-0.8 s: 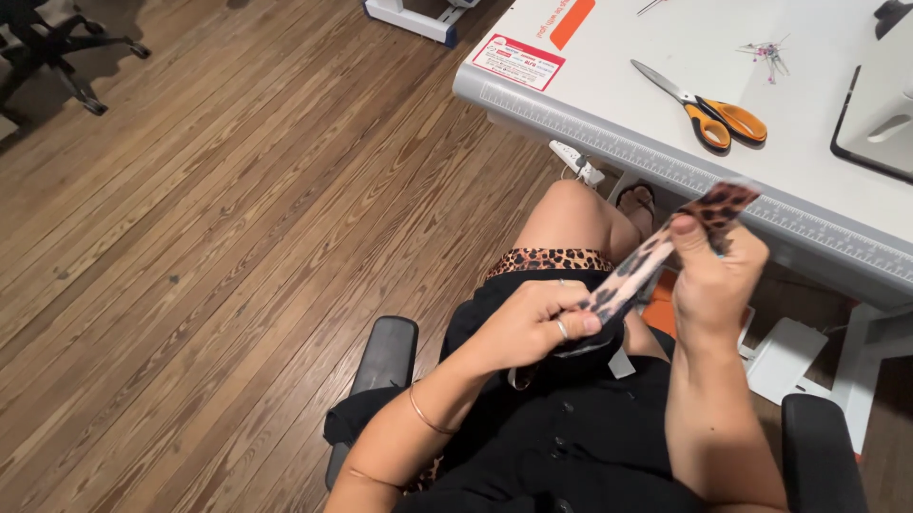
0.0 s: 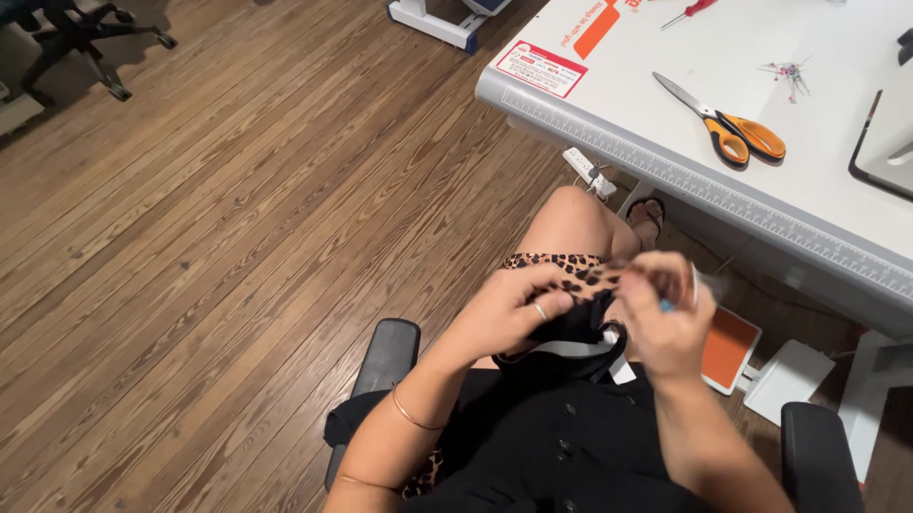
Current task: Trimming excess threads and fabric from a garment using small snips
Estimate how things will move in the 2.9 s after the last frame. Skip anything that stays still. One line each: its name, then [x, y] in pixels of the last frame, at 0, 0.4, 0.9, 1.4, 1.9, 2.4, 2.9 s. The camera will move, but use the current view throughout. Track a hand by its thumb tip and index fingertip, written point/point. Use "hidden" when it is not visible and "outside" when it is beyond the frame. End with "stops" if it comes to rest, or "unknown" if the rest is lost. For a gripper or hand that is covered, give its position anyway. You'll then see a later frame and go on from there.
small blue-handled snips: [671, 302] [617, 267] [653, 312] [645, 322] [623, 313] [604, 305] [588, 298]
left hand: [570, 295]/[579, 287] [588, 311]/[588, 307] [581, 309]/[581, 317] [571, 307]/[563, 338] [557, 288]/[560, 303] [548, 276]/[554, 272] [538, 279]/[563, 246]
right hand: [622, 275]/[616, 279] [575, 263]/[577, 265] [617, 288]/[597, 277] [615, 292]/[604, 302] [595, 292]/[590, 291] [593, 289]/[571, 296] [581, 263]/[576, 284]

